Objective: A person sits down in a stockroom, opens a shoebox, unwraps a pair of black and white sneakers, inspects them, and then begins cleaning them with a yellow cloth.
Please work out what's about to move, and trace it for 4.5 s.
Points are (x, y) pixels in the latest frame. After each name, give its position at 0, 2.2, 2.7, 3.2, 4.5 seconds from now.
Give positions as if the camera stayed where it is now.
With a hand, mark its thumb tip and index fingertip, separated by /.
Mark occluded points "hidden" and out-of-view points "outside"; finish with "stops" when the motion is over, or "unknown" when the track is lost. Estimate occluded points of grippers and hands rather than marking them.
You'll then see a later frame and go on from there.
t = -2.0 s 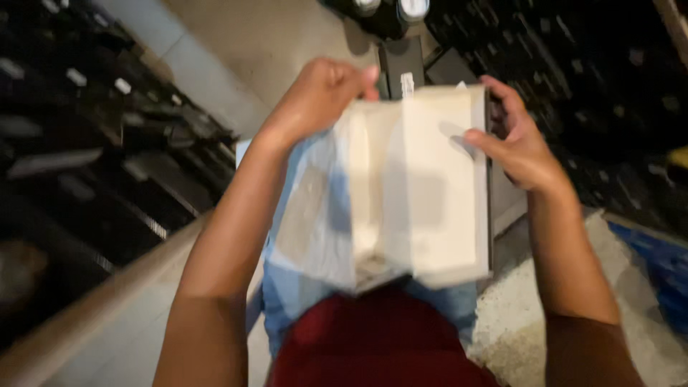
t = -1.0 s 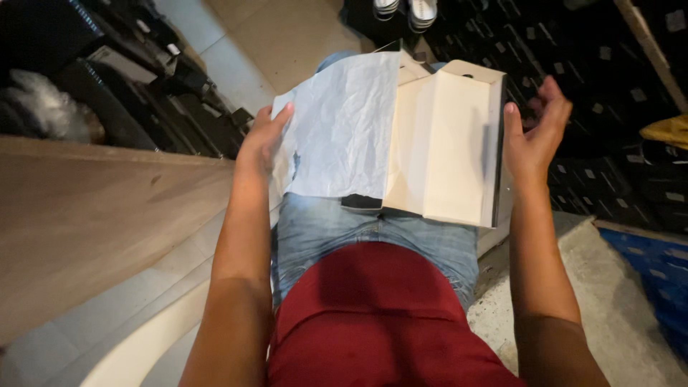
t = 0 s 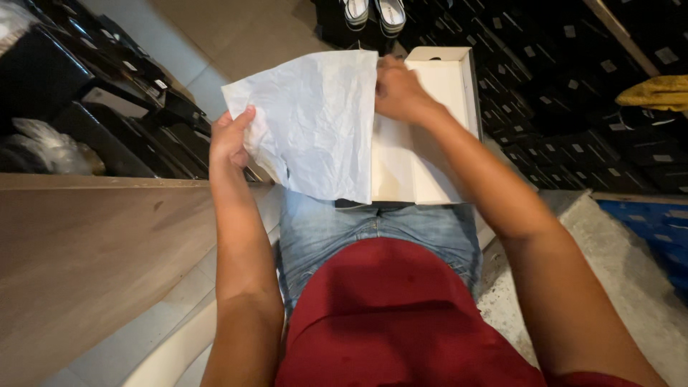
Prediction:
black shoebox with white interior: (412, 145) (400, 176) (400, 176) (400, 176) (406, 150)
white tissue paper sheet: (314, 124) hidden (396, 77) (364, 77) (378, 116)

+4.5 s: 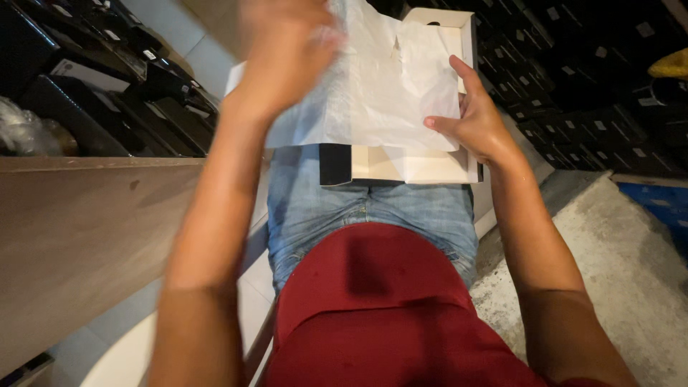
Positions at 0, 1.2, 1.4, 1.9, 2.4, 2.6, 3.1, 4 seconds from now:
black shoebox with white interior: (398, 129) (405, 90) (392, 97) (398, 97) (384, 102) (383, 100) (394, 105) (379, 96)
white tissue paper sheet: (365, 91) (356, 107) (354, 116) (347, 119) (327, 114) (326, 112) (323, 114) (314, 111)
left hand: (321, 52)/(330, 46) (315, 120)/(312, 123) (309, 142)/(314, 144) (332, 148)/(336, 148) (310, 188)/(315, 192) (309, 184)/(310, 188) (332, 197)/(330, 199) (330, 190)/(329, 199)
right hand: (429, 127)/(454, 66) (408, 136)/(417, 74) (405, 130)/(403, 67) (391, 156)/(385, 140) (376, 167)/(375, 158) (373, 169)/(376, 161) (353, 98)/(355, 87) (347, 117)/(353, 124)

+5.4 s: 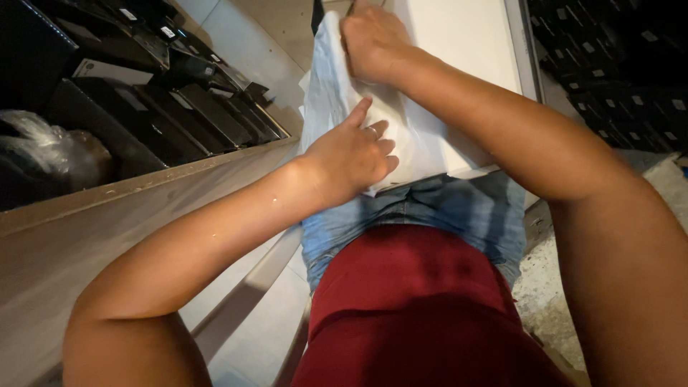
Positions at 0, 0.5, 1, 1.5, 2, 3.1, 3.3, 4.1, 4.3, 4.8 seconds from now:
white tissue paper sheet: (360, 97) (364, 91) (356, 89) (349, 90) (347, 90) (353, 98) (354, 96) (349, 88) (348, 79) (352, 89)
left hand: (372, 172)/(379, 172) (368, 162)/(363, 169) (352, 164)/(354, 161) (354, 164)/(351, 164) (350, 164)/(345, 171) (347, 161)/(343, 164) (346, 161)/(342, 163) (354, 162)/(351, 165) stops
right hand: (345, 57)/(350, 55) (377, 50)/(374, 46) (380, 112)/(378, 92) (375, 100)/(383, 98) (375, 81)/(374, 75) (343, 72)/(348, 67) (347, 69)/(343, 71) (391, 130)/(398, 138) (390, 59)/(387, 57) (410, 168)/(410, 182)

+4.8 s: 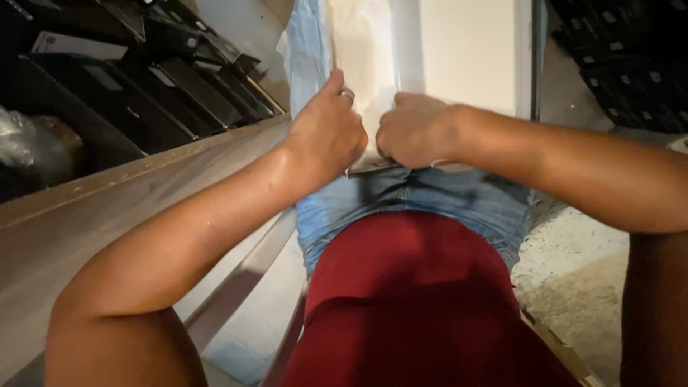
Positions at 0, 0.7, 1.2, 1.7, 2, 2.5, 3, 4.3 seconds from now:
black shoebox with white interior: (425, 70) (423, 63) (413, 62) (424, 57) (429, 53) (432, 58) (446, 66) (464, 101)
white tissue paper sheet: (349, 65) (345, 61) (344, 84) (336, 75) (336, 79) (327, 81) (327, 81) (334, 115)
left hand: (351, 148)/(345, 145) (340, 157)/(335, 156) (336, 154)/(332, 145) (353, 185)/(365, 177) (368, 175)/(376, 174) (386, 172)/(392, 172) (393, 172)/(396, 178) (423, 138)/(425, 57)
right hand: (410, 152)/(410, 167) (385, 118)/(384, 119) (349, 81)/(325, 59) (362, 81)/(335, 59) (368, 76)/(347, 56) (336, 12)/outside (333, 71)/(332, 68) outside

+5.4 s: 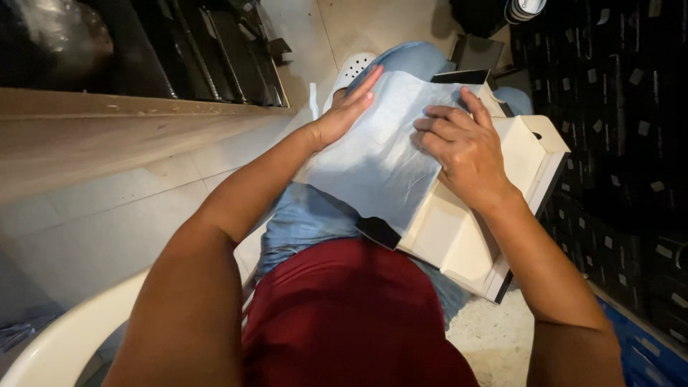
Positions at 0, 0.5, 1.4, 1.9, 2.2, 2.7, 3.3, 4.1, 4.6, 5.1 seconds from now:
black shoebox with white interior: (468, 199) (467, 199) (469, 202) (474, 181) (485, 150) (490, 22) (485, 96) (489, 86) (490, 81) (490, 89)
white tissue paper sheet: (382, 151) (378, 139) (377, 140) (373, 136) (390, 109) outside (388, 31) (413, 47) (417, 46) (407, 46)
black and white sneaker: (525, 8) (525, 8) (525, 8) (525, 8) (525, 8) (525, 8) (525, 8) (525, 8) (525, 8) outside
left hand: (374, 97)/(385, 73) (341, 57)/(340, 51) (359, 82)/(365, 60) (406, 142)/(498, 79) (387, 97)/(455, 6) outside (453, 61)/(509, 12) (463, 60)/(515, 12) (490, 60)/(487, 52) (500, 46)/(504, 36)
right hand: (427, 141)/(417, 144) (432, 137)/(416, 144) (467, 153)/(440, 105) (539, 211)/(565, 192) (564, 172)/(616, 134) (601, 12)/(595, 21) (499, 125)/(515, 112) (504, 107)/(529, 100) (530, 93)/(567, 91) outside

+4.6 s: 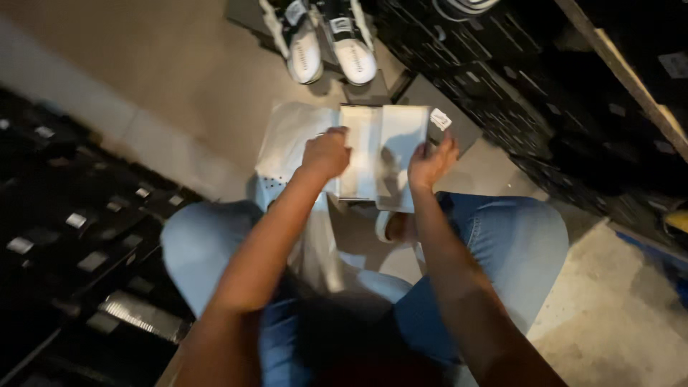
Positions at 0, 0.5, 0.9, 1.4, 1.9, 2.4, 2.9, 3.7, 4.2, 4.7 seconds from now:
black shoebox with white interior: (378, 154) (381, 168) (381, 168) (381, 168) (381, 168) (381, 168) hidden hidden hidden hidden
black and white sneaker: (347, 38) (350, 28) (365, 54) (358, 172) (343, 199) (422, 217) (450, 238) (392, 205) (371, 194) (388, 218)
yellow cloth: (677, 221) (677, 221) (677, 221) (677, 221) (677, 221) outside outside (452, 259) (433, 226) (476, 255)
left hand: (362, 147)/(356, 134) (349, 170)/(349, 149) (365, 158)/(366, 145) (368, 278)/(369, 286) (344, 331)/(355, 296) (376, 313)/(426, 282) outside/(438, 353) (357, 370)/(383, 324) (332, 356)/(380, 311) (351, 367)/(401, 323)
right hand: (424, 136)/(457, 118) (354, 60)/(375, 51) (367, 120)/(392, 99) (355, 262)/(401, 242) (420, 309)/(456, 276) outside outside outside (427, 382)/(416, 375) outside

